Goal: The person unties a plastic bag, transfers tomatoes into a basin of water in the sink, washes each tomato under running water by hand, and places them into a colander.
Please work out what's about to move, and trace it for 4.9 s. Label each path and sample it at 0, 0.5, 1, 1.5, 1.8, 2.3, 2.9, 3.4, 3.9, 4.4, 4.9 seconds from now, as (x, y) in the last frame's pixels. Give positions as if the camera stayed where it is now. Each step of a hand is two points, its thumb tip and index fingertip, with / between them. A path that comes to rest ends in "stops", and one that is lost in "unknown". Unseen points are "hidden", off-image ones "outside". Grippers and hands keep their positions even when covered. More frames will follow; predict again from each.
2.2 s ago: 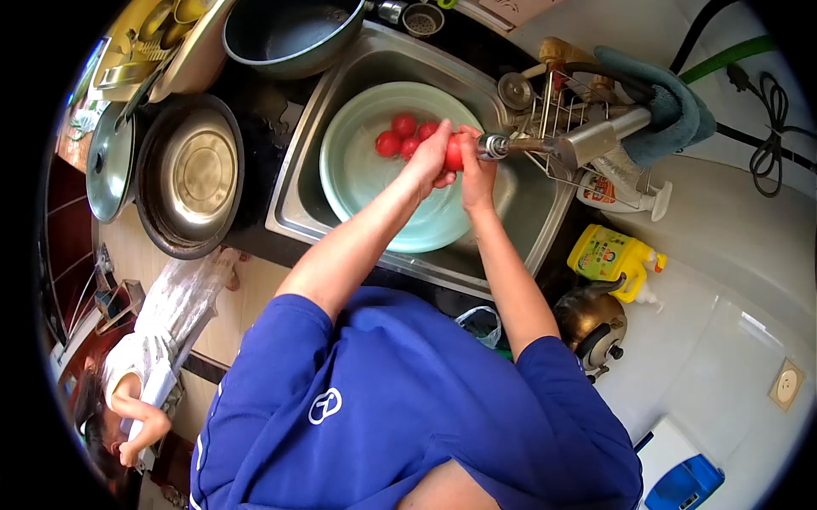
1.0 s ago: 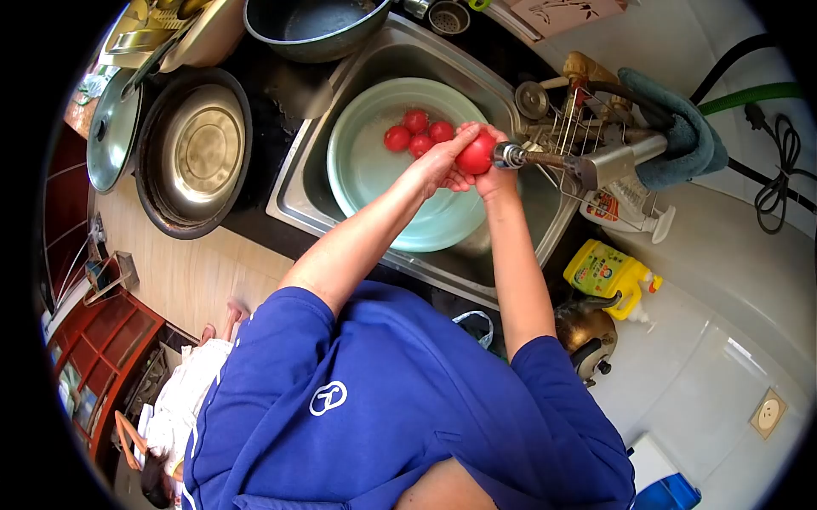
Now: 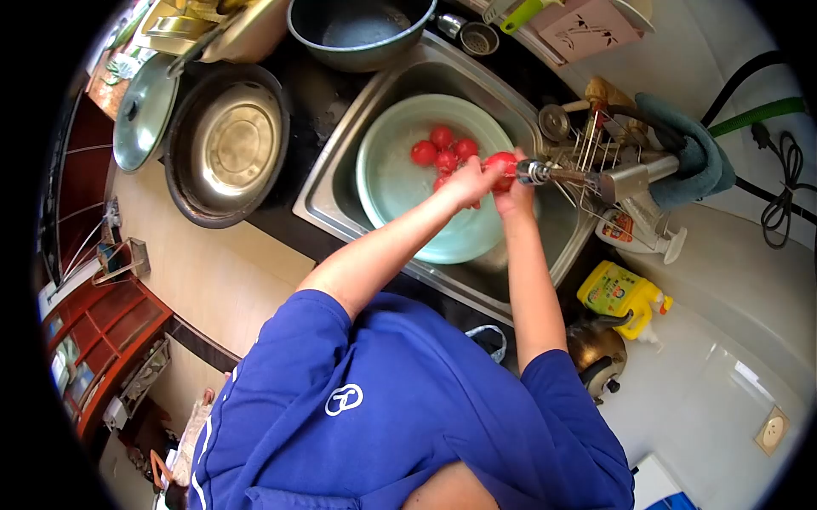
yellow plastic colander: hidden hidden hidden hidden hidden hidden hidden hidden hidden (388, 135) (394, 174)
red tomato: (500, 171) (502, 172) (488, 209) (455, 213) (448, 215) (447, 215) (435, 218) (484, 215) (493, 198) (511, 185) (502, 164)
left hand: (502, 164)/(485, 175) (483, 218)/(496, 177) unknown
right hand: (519, 151)/(506, 153) (516, 162)/(496, 156) (509, 196)/(498, 197) (482, 203)/(467, 202) (475, 203)/(460, 203) (471, 202)/(458, 203) (463, 213)/(449, 209) (515, 216)/(487, 206) (516, 190)/(498, 188) (535, 180)/(509, 169) (524, 161)/(493, 153)

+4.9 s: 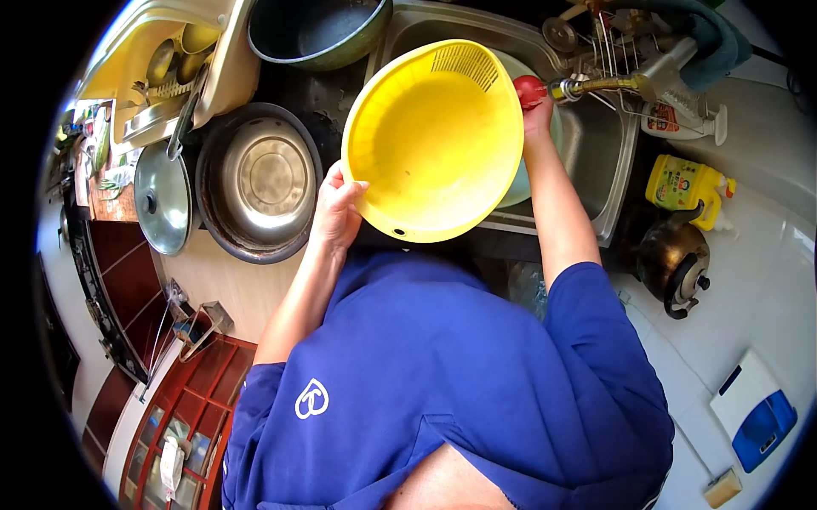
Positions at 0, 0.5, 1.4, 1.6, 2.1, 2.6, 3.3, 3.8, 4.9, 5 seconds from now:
yellow plastic colander: (433, 140) (481, 119) (505, 121) (516, 122) (518, 121) (508, 117) (506, 111) (511, 110) (627, 199) (632, 202)
red tomato: (529, 92) (552, 117) (523, 131) (511, 159) (503, 143) (541, 148) (546, 118) (547, 145) (607, 237) (610, 237)
left hand: (364, 185)/(365, 162) (433, 138)/(425, 132) (463, 150)/(465, 137) (469, 144)/(463, 139) (460, 135)/(459, 127) (466, 133)/(462, 129) (461, 127)/(460, 118) (462, 125)/(458, 119) (601, 186)/(600, 188) (604, 188)/(604, 191)
right hand: (549, 82)/(515, 84) (561, 105)/(542, 95) (530, 115)/(522, 106) (493, 138)/(494, 137) (501, 115)/(492, 121) (558, 130)/(533, 118) (571, 109)/(548, 90) (551, 126)/(561, 111) (636, 222)/(627, 211) (639, 221)/(631, 210)

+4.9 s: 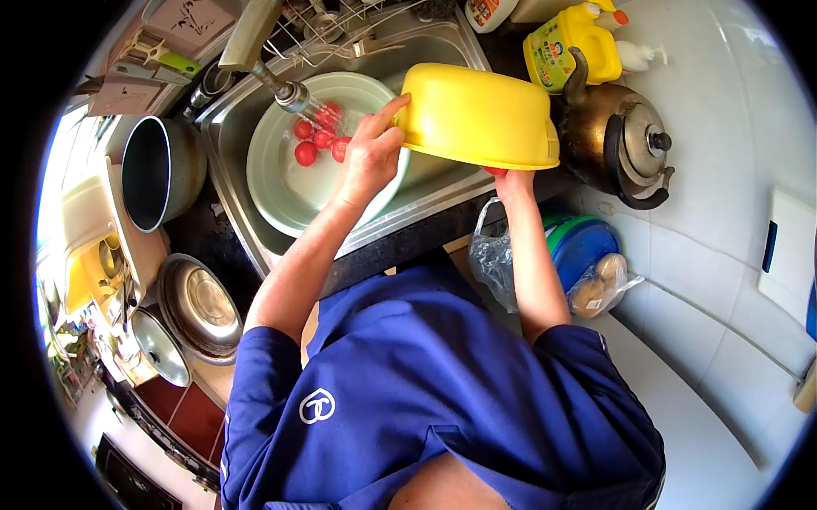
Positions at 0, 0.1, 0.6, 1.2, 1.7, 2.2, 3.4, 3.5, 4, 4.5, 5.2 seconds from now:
yellow plastic colander: (479, 116) (486, 115) (399, 131) (310, 151) (294, 141) (273, 155) (243, 251) (246, 255) (245, 250) (257, 253) (140, 245)
red tomato: (495, 170) (498, 168) (444, 162) (310, 145) (285, 128) (243, 177) (227, 238) (226, 250) (226, 264) (242, 254) (128, 285)
red tomato: (342, 149) (342, 149) hidden hidden hidden hidden (320, 140) (313, 143) (306, 141) (300, 132) (302, 127)
left hand: (398, 137)/(393, 142) (402, 137)/(399, 141) (346, 173)/(334, 149) (299, 196)/(297, 199) (280, 185)/(281, 184) (268, 205)/(266, 205) (264, 312)/(264, 303) (265, 315)/(264, 309) (245, 303)/(243, 298) (251, 308)/(248, 305) (168, 313)/(163, 300)
right hand: (516, 131)/(503, 125) (518, 128)/(506, 122) (462, 134)/(447, 137) (318, 125)/(330, 120) (311, 95)/(299, 111) (304, 113)/(302, 111) (338, 113)/(331, 127) (333, 114)/(323, 131) (322, 116)/(321, 121) (321, 105)/(310, 111) (317, 98)/(312, 115)

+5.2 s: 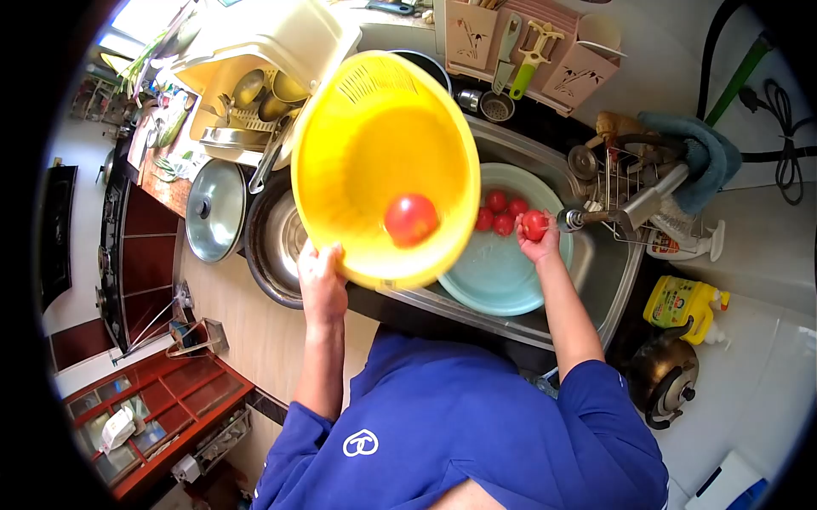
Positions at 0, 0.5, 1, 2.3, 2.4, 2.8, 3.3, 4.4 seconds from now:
yellow plastic colander: (386, 170) (387, 89) (382, 103) stops
red tomato: (410, 219) (392, 127) (401, 125) stops
red tomato: (534, 226) (535, 231) (529, 218) (545, 218) stops
left hand: (338, 244)/(340, 226) (355, 129)/(354, 122) (512, 208)/(514, 207) (536, 198)/(544, 217) (534, 204)/(545, 222) (551, 213)/(551, 206) (559, 218)/(554, 215) (551, 202)/(554, 210)
right hand: (546, 209)/(527, 212) (546, 216)/(531, 217) (543, 203)/(534, 202) (541, 214)/(548, 205) (539, 216)/(551, 206) (548, 219)/(555, 210) (561, 214)/(553, 210) (555, 206)/(551, 202)

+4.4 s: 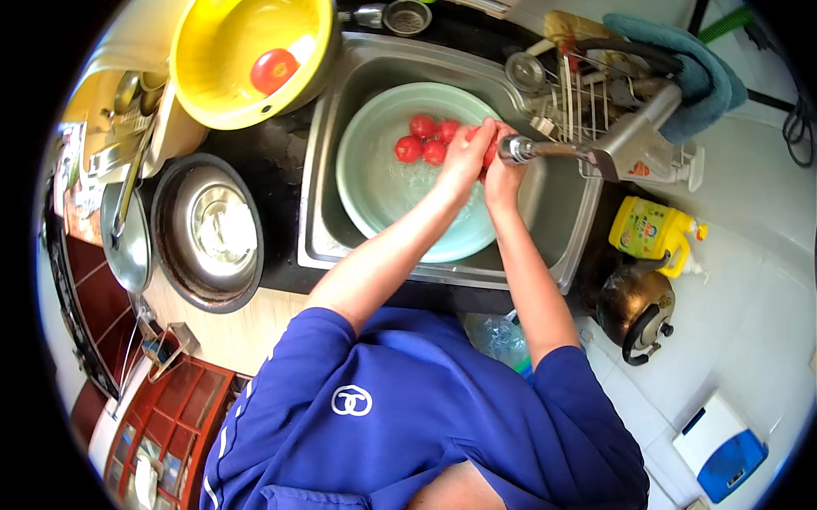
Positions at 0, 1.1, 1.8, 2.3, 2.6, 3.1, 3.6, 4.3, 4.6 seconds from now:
red tomato: (485, 144) (226, 71) (236, 76) stops
red tomato: (408, 149) (405, 147) (437, 136) (488, 162) (481, 158) (476, 154) (481, 159) (484, 155) (479, 150)
left hand: (488, 126)/(494, 134) (245, 80)/(227, 43) (409, 131)/(415, 106) (474, 139)/(489, 140) (488, 134)/(494, 142) (455, 127)/(479, 144) (466, 132)/(482, 143) (476, 133)/(495, 156) (463, 126)/(486, 144)
right hand: (494, 132)/(489, 125) (401, 163)/(402, 138) (453, 126)/(442, 118) (487, 158)/(488, 144) (491, 143)/(485, 136) (483, 141)/(480, 129) (491, 143)/(482, 132) (492, 135)/(485, 130) (476, 150)/(481, 135)

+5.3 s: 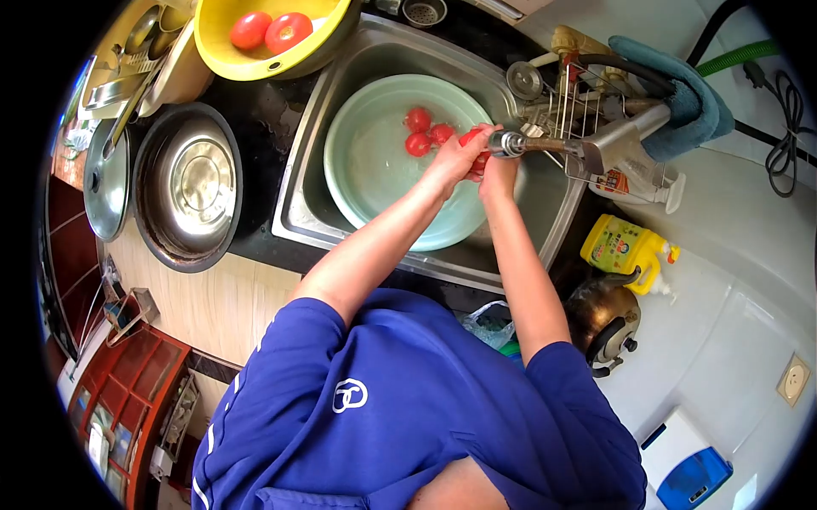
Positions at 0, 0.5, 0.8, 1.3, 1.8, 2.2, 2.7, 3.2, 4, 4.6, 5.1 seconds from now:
red tomato: (476, 149) (420, 137) (264, 26) outside stops
red tomato: (417, 144) (412, 147) (409, 148) (449, 149) (470, 146) (478, 155) (474, 153) (475, 143) (400, 104) (312, 22) (312, 22)
red tomato: (442, 134) (442, 134) (442, 134) (442, 134) (442, 134) (442, 134) (442, 134) (442, 134) (442, 134) (458, 134) (470, 148)
left hand: (483, 125)/(490, 145) (413, 118)/(416, 112) (280, 36)/outside (367, 23)/outside (459, 119)/(480, 137) (469, 124)/(480, 160) (477, 128)/(488, 139) (477, 125)/(487, 143) (420, 111)/(407, 85) (335, 31)/(332, 1) (466, 132)/(475, 126)
right hand: (495, 127)/(485, 126) (432, 143)/(439, 138) (400, 154)/(419, 136) (468, 139)/(447, 134) (472, 150)/(481, 133) (498, 142)/(486, 130) (486, 141)/(485, 131) (481, 133)/(470, 135) (444, 139)/(456, 125) (477, 122)/(451, 123) (486, 146)/(482, 134)

